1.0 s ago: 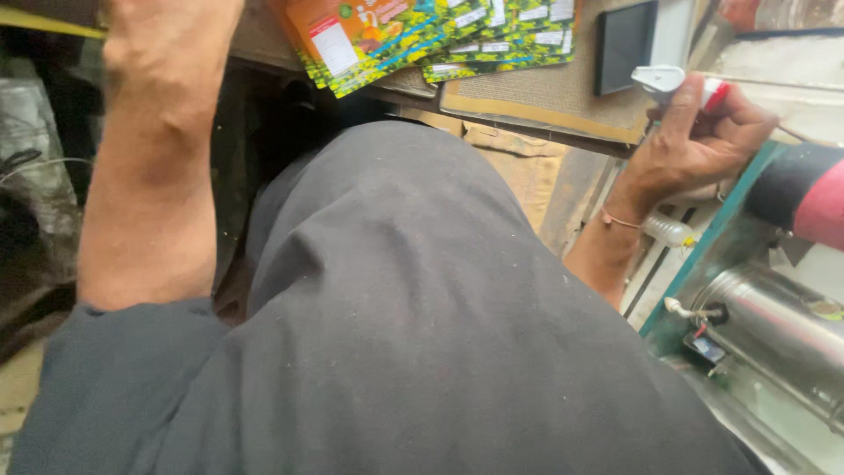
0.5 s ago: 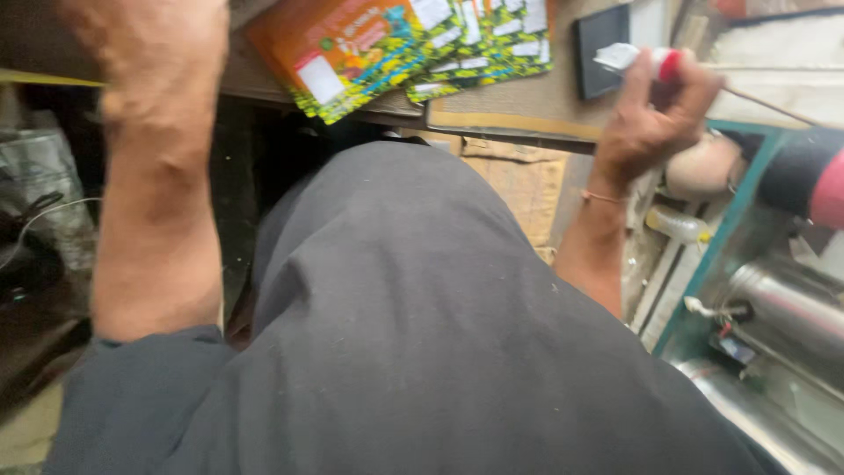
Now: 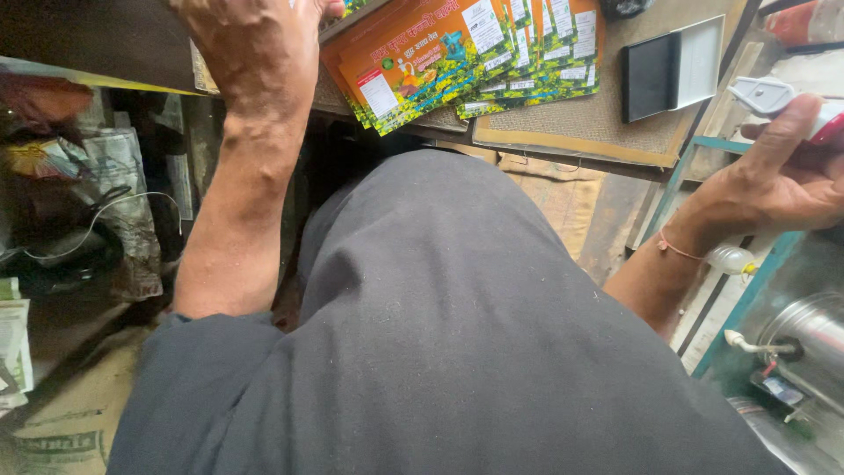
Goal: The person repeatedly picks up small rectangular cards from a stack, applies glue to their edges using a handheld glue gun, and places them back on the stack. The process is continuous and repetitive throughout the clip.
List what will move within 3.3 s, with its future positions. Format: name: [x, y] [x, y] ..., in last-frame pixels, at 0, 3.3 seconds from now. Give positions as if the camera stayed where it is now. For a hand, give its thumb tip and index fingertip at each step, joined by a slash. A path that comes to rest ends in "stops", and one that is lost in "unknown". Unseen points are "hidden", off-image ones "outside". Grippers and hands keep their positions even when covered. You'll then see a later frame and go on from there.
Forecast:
white and red hand stamp: [789, 108] [780, 134]
right hand: [810, 94]/[802, 94] [803, 130]/[830, 143]

